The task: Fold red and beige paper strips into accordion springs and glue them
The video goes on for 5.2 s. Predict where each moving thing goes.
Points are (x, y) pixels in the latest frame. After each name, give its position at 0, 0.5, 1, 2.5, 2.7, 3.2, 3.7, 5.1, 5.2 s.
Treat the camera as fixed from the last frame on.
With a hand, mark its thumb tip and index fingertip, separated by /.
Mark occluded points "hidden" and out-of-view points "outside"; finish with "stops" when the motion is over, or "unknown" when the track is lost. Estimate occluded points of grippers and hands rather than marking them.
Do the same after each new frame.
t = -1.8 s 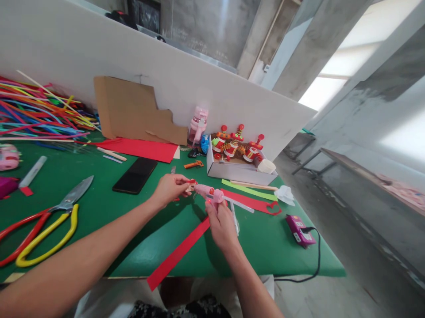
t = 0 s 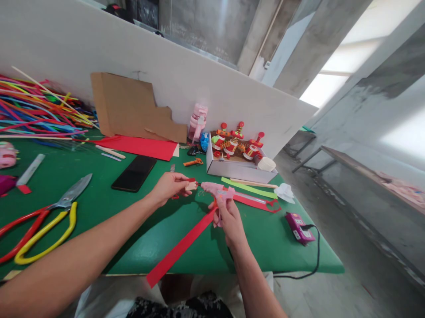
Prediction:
pink hot glue gun: (220, 194) (217, 193) (216, 193) (270, 225) stops
left hand: (192, 184)/(193, 182) (196, 183)/(194, 184) (197, 183)/(195, 184) (194, 182)/(190, 182) (196, 182)/(192, 181) (190, 176)/(187, 175) (192, 179)/(189, 179) (192, 186)/(200, 183) (190, 184)/(196, 181)
right hand: (217, 194)/(213, 202) (213, 198)/(210, 193) (212, 198)/(208, 191) (272, 227)/(274, 240) (248, 204)/(249, 207) (196, 183)/(198, 185) (194, 184)/(196, 185) (201, 183)/(200, 186) (203, 180)/(200, 185)

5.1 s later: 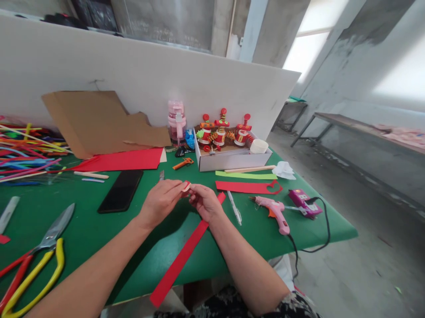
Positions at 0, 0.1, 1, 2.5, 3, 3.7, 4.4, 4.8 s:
left hand: (182, 190)/(190, 185) (179, 188)/(186, 183) (179, 191)/(188, 198) (185, 182)/(181, 187) stops
right hand: (189, 184)/(191, 187) (192, 180)/(191, 186) (187, 192)/(187, 189) (184, 185)/(190, 186) (181, 189)/(187, 190) (182, 188)/(188, 188) (187, 184)/(190, 184) (185, 186)/(189, 186)

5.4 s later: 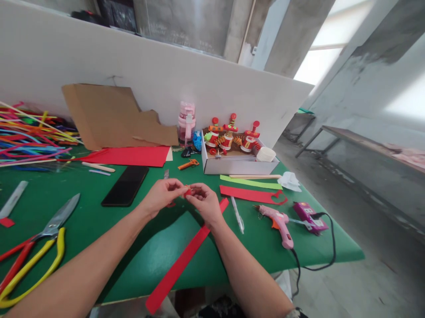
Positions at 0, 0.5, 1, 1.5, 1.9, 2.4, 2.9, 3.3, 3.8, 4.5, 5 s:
pink hot glue gun: (278, 220) (278, 220) (278, 220) (279, 221) (273, 217) (225, 191) (214, 193) (211, 192) (208, 195) (211, 196) (217, 190)
red and beige folded paper spring: (189, 192) (189, 189) (186, 185) (183, 186) (182, 184) (182, 180) (184, 186) stops
left hand: (192, 189)/(184, 193) (192, 191)/(186, 191) (186, 185)/(181, 184) (185, 183)/(182, 182) (186, 183)/(182, 182) (184, 180)/(181, 182) (186, 187)/(182, 188) (185, 189)/(180, 192) stops
right hand: (185, 195)/(189, 188) (186, 193)/(191, 185) (298, 223)/(298, 222) (280, 229)/(286, 235) (275, 223)/(268, 222) (221, 201)/(216, 196) (207, 204)/(202, 194) (205, 204)/(201, 195) (202, 205)/(199, 197) (205, 207)/(200, 199) (209, 201)/(211, 194)

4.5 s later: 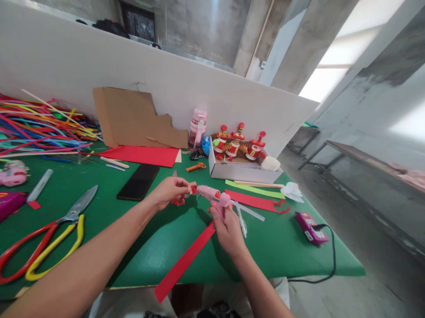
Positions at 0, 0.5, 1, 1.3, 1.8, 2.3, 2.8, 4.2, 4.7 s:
pink hot glue gun: (218, 198) (225, 192) (222, 190) (221, 191) (223, 189) (219, 194) (213, 200) stops
red and beige folded paper spring: (193, 188) (194, 189) (198, 204) (198, 201) (202, 197) (197, 189) (193, 183) stops
left hand: (195, 190)/(190, 191) (197, 192)/(190, 192) (201, 203)/(194, 207) (202, 199)/(196, 204) (203, 201)/(199, 199) (201, 191)/(193, 190) (199, 185)/(190, 184) stops
right hand: (213, 208)/(208, 200) (217, 202)/(218, 196) (205, 199)/(214, 193) (204, 201)/(212, 195) (207, 197)/(215, 192) unknown

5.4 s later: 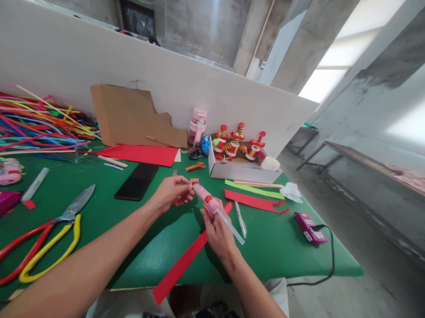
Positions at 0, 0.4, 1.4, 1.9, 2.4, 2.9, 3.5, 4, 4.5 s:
pink hot glue gun: (210, 201) (210, 201) (213, 200) (219, 198) (224, 197) (221, 198) (219, 198) (234, 202) (290, 231)
right hand: (203, 209)/(203, 202) (203, 208)/(202, 201) (208, 207)/(206, 199) (212, 206)/(210, 200) (216, 203)/(214, 210) (212, 206)/(211, 210) (211, 205)/(209, 201) (228, 208)/(225, 211) (284, 239)/(286, 243)

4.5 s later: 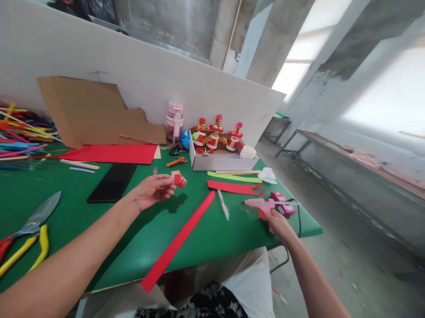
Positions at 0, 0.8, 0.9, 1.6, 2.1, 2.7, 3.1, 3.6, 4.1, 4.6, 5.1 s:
red and beige folded paper spring: (179, 179) (172, 171) (174, 172) (176, 171) (177, 171) (175, 170) (173, 173) (174, 174) (174, 176) (174, 171) (174, 170)
left hand: (177, 179)/(172, 180) (175, 170)/(168, 173) (177, 172)/(170, 174) (178, 174)/(174, 174) (179, 178)/(177, 175) (170, 169)/(167, 170) (174, 173)/(170, 173) (175, 174)/(171, 175) stops
right hand: (262, 215)/(263, 218) (178, 169)/(180, 172) (178, 173)/(181, 175) (178, 172)/(184, 174) (179, 172)/(182, 175) (178, 173)/(180, 175) stops

